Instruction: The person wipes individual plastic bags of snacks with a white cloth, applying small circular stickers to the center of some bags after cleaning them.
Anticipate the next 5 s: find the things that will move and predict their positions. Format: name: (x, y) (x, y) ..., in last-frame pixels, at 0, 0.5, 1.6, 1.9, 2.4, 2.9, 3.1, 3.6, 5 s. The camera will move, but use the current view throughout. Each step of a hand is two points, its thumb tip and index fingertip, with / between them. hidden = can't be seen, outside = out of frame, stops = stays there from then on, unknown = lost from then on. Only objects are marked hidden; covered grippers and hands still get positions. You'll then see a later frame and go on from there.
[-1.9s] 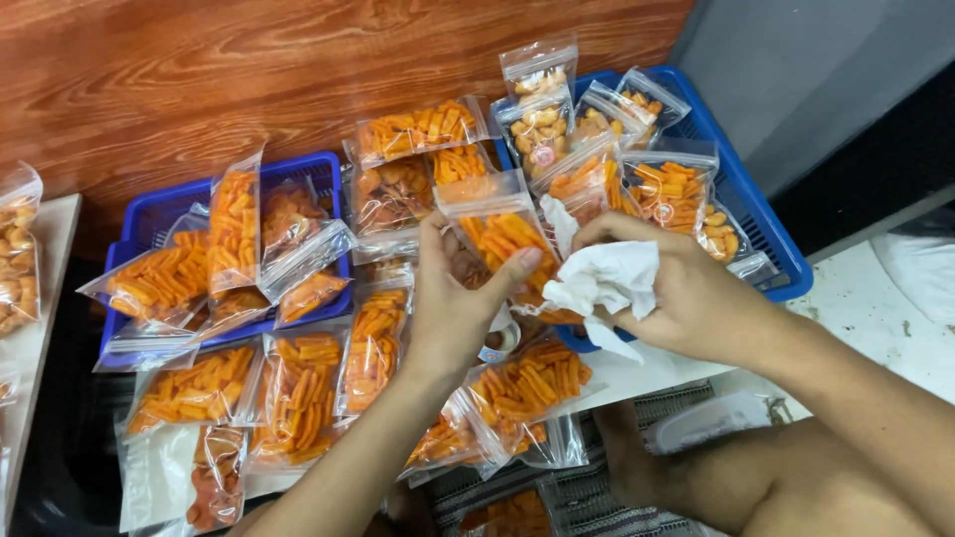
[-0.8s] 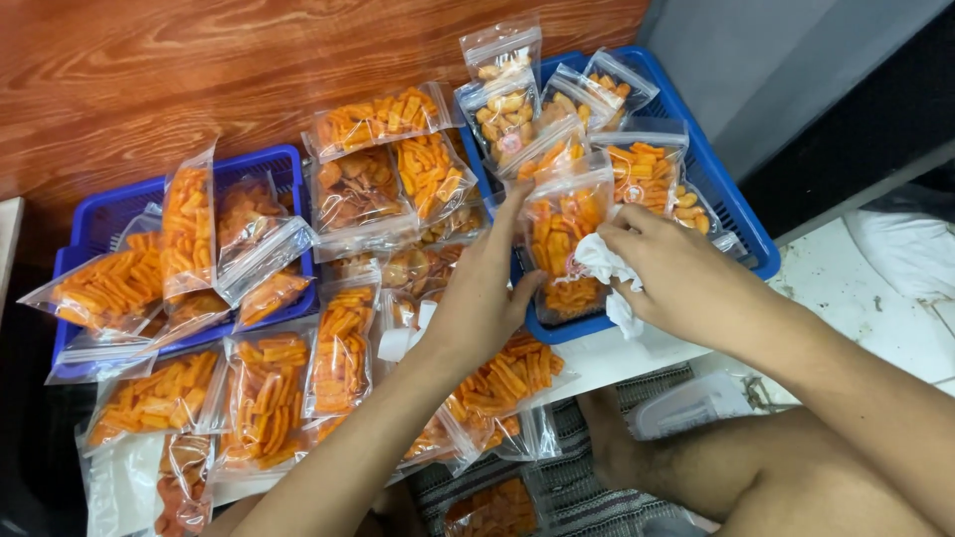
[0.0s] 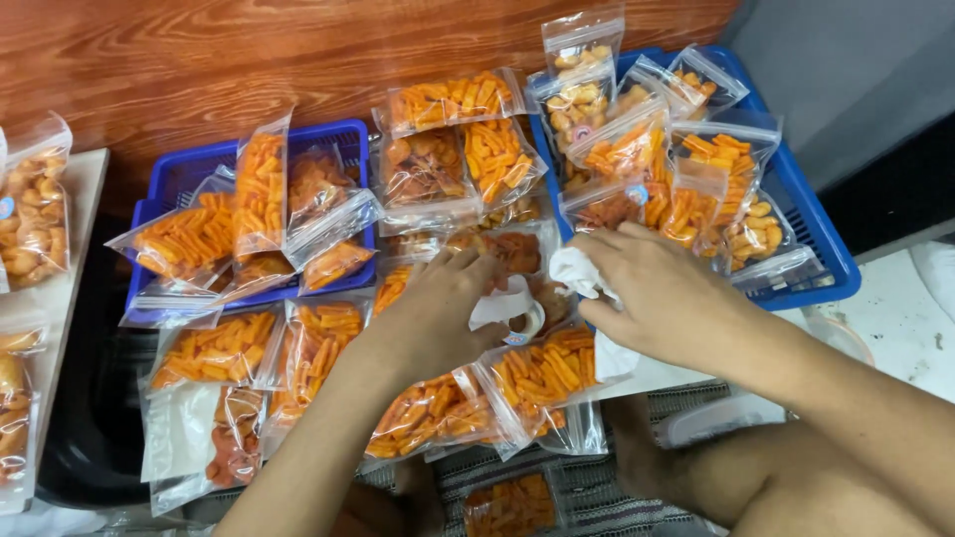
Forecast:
crumpled white cloth: (579, 276) (564, 259) (542, 263) (544, 260) (552, 240) (567, 236) (569, 241) (559, 254) (544, 229)
roll of round stickers with white backing: (518, 318) (518, 322) (512, 320) (514, 318) (516, 319) (511, 316) (505, 317) (497, 320) (495, 317)
small round purple sticker: hidden hidden hidden hidden hidden hidden hidden (494, 285) (480, 269)
left hand: (502, 337)/(495, 286) (503, 312)/(505, 297) (485, 302)/(511, 292) (481, 301)/(509, 289) (463, 302)/(487, 291) (481, 290)/(470, 269) (488, 264)/(490, 281) (486, 267)/(495, 279) (462, 279)/(465, 274)
right hand: (586, 298)/(576, 251) (558, 291)/(577, 278) (515, 289)/(539, 284) (518, 288)/(533, 282) (528, 263)/(539, 256) (525, 260)/(531, 254) (523, 261)/(516, 257) (517, 282)/(498, 270) (495, 272)/(487, 251)

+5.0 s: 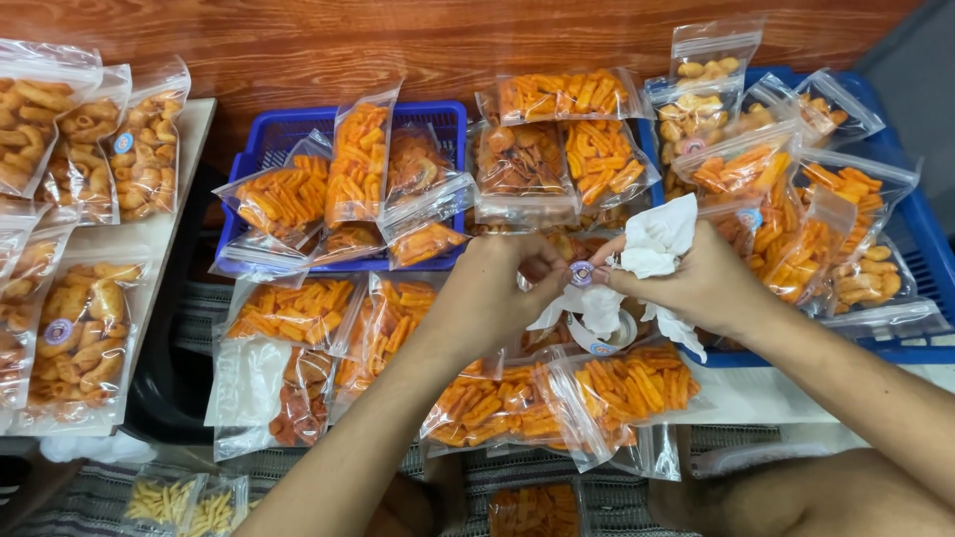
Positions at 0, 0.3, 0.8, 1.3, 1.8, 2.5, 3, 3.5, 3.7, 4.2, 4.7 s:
crumpled white cloth: (660, 242) (641, 256) (616, 264) (605, 285) (589, 285) (594, 271) (585, 269) (618, 257) (631, 255) (673, 242) (672, 241)
zip bag of orange snack sticks: (468, 285) (468, 285) (468, 285) (468, 285) (468, 285) (468, 285) (502, 281) (504, 279) (513, 283) (539, 243) (555, 227)
roll of round stickers with white backing: (603, 325) (596, 329) (577, 330) (570, 333) (553, 334) (544, 321) (530, 325) (547, 321) (558, 322) (532, 334) (532, 334)
small round purple sticker: (582, 273) (561, 287) (551, 313) (539, 313) (538, 322) (541, 304) (533, 300) (549, 288) (558, 287) (588, 267) (585, 247)
left hand: (564, 280)/(565, 275) (536, 289)/(542, 290) (530, 311)/(537, 303) (512, 308)/(528, 299) (497, 317)/(529, 307) (510, 330)/(466, 308) (526, 335)/(466, 278) (510, 342)/(465, 267) (509, 356)/(464, 263) (524, 304)/(551, 240) (541, 287)/(570, 221)
right hand: (597, 278)/(591, 256) (593, 295)/(594, 278) (573, 306)/(567, 293) (576, 324)/(592, 322) (546, 318)/(592, 323) (552, 304)/(561, 305) (542, 296)/(563, 311) (567, 294)/(564, 284) (577, 291)/(572, 281) (605, 274)/(601, 256) (602, 253)/(600, 238)

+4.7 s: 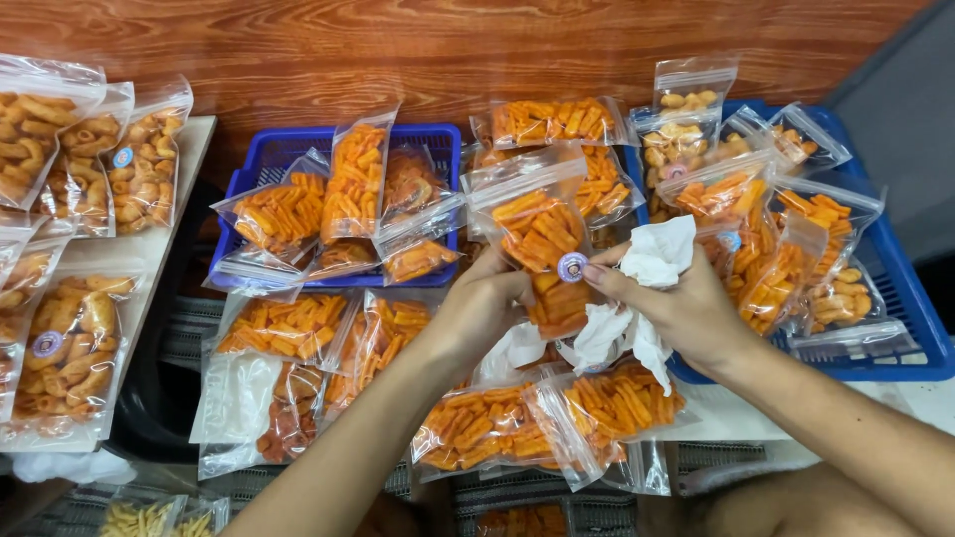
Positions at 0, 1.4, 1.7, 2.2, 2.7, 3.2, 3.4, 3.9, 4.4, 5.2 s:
crumpled white cloth: (654, 263) (644, 274) (643, 273) (642, 271) (638, 270) (621, 273) (616, 275) (620, 277) (634, 254) (580, 279)
zip bag of orange snack sticks: (543, 248) (550, 253) (548, 252) (548, 251) (550, 249) (549, 256) (545, 259) (552, 266) (547, 257) (539, 259)
small round purple sticker: (571, 267) (568, 273) (563, 273) (564, 270) (567, 271) (560, 273) (558, 270) (562, 273) (565, 276) (553, 258)
left hand: (529, 306)/(558, 242) (560, 287)/(562, 250) (558, 285)/(563, 247) (559, 281)/(561, 245) (566, 270)/(576, 237) (568, 283)/(575, 235) (563, 292)/(568, 241) (566, 279)/(573, 243) (558, 252)/(566, 231) (515, 222)/(510, 213)
right hand: (588, 273)/(586, 259) (577, 275)/(579, 274) (573, 275)/(574, 273) (567, 266)/(569, 269) (572, 267)/(571, 274) (566, 268)/(585, 313) (561, 294)/(581, 316) (558, 291)/(587, 328) (573, 263)/(593, 281) (565, 300)/(559, 240)

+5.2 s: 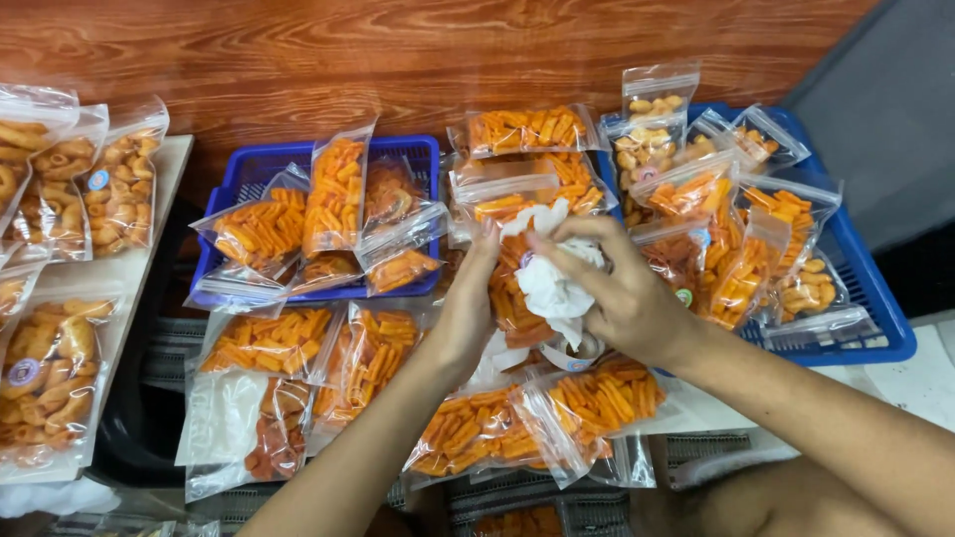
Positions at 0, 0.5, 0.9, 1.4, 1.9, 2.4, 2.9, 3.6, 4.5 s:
crumpled white cloth: (555, 280) (540, 325) (542, 331) (562, 312) (590, 252) (541, 271) (566, 261) (560, 292) (584, 267)
zip bag of orange snack sticks: (515, 263) (558, 254) (547, 250) (540, 245) (543, 272) (541, 274) (504, 249) (527, 252) (559, 275)
small round purple sticker: (528, 261) (535, 262) (540, 263) (547, 264) (555, 278) (535, 265) (518, 253) hidden hidden
left hand: (489, 228)/(485, 220) (525, 238)/(533, 228) (530, 240)/(555, 259) (509, 218)/(515, 214) (505, 212)/(513, 233) (532, 238)/(546, 247) (459, 216)/(492, 226) (503, 197)/(475, 193) (538, 208)/(548, 217)
right hand: (542, 301)/(533, 244) (546, 333)/(532, 312) (562, 338)/(535, 335) (578, 309)/(546, 300) (593, 288)/(569, 250) (565, 320)/(528, 306) (568, 288)/(548, 259) (554, 300)/(540, 262) (575, 309)/(560, 280)

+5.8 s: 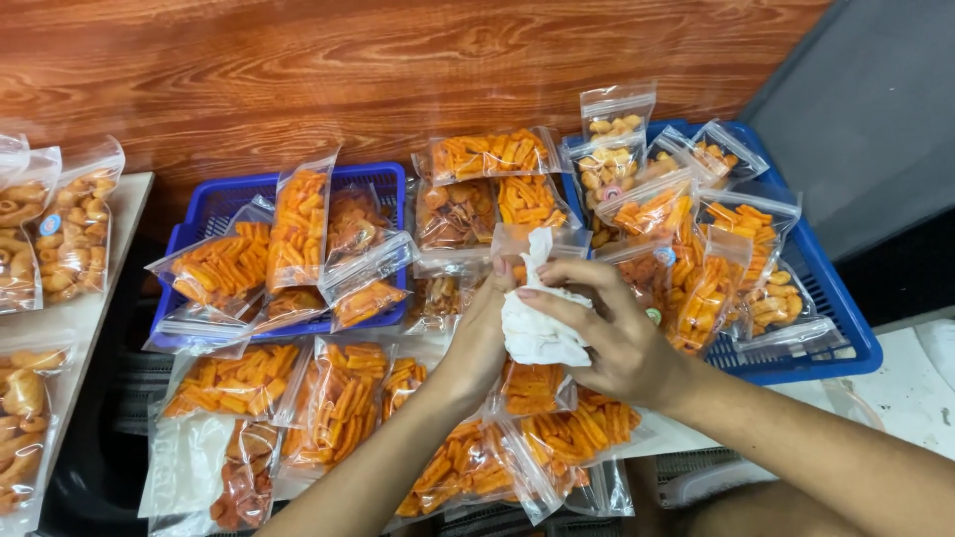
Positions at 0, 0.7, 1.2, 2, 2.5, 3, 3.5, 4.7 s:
crumpled white cloth: (543, 316) (535, 314) (547, 323) (528, 331) (522, 348) (566, 274) (555, 311) (606, 328)
zip bag of orange snack sticks: (533, 321) (519, 334) (518, 311) (517, 294) (521, 284) (524, 335) (514, 323) (559, 299)
left hand: (507, 265)/(550, 260) (490, 261)/(531, 253) (480, 243)/(518, 228) (492, 248)/(498, 226) (484, 251)/(516, 235) (506, 260)/(519, 246) (484, 244)/(507, 232) (525, 250)/(539, 241)
right hand: (530, 339)/(523, 292) (554, 332)/(525, 311) (561, 349)/(539, 323) (550, 351)/(503, 336) (546, 369)/(491, 374) (584, 295)/(540, 264) (582, 321)/(530, 303) (617, 341)/(581, 328)

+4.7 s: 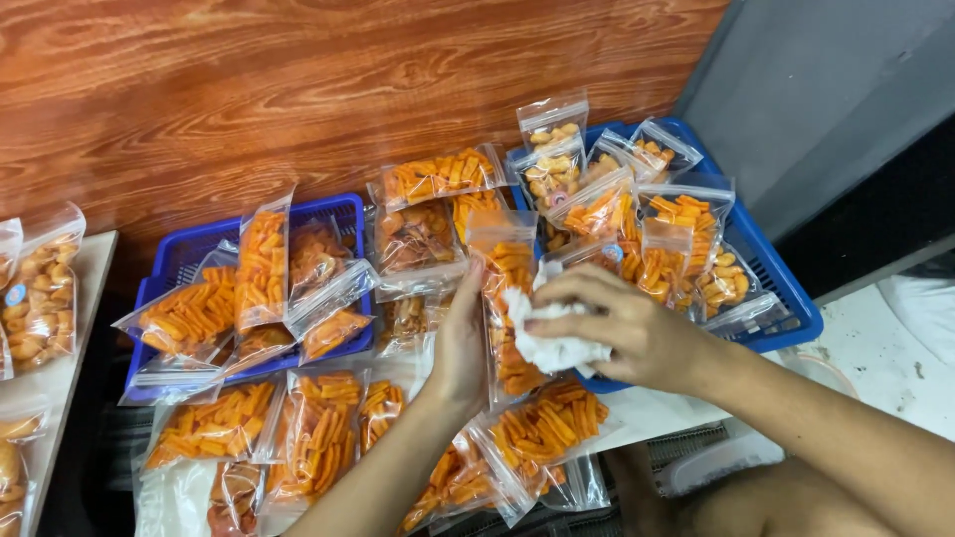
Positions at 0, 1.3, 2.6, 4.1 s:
crumpled white cloth: (552, 328) (657, 270) (560, 326) (529, 351)
zip bag of orange snack sticks: (509, 306) (631, 292) (505, 301) (505, 301)
roll of round stickers with white backing: (489, 385) (489, 385) (509, 370) (473, 373)
left hand: (469, 263)/(489, 252) (615, 304)/(588, 225) (482, 385)/(491, 350) (460, 378)/(466, 373)
right hand: (566, 339)/(527, 331) (636, 274)/(643, 240) (552, 333)/(558, 343) (501, 382)/(502, 361)

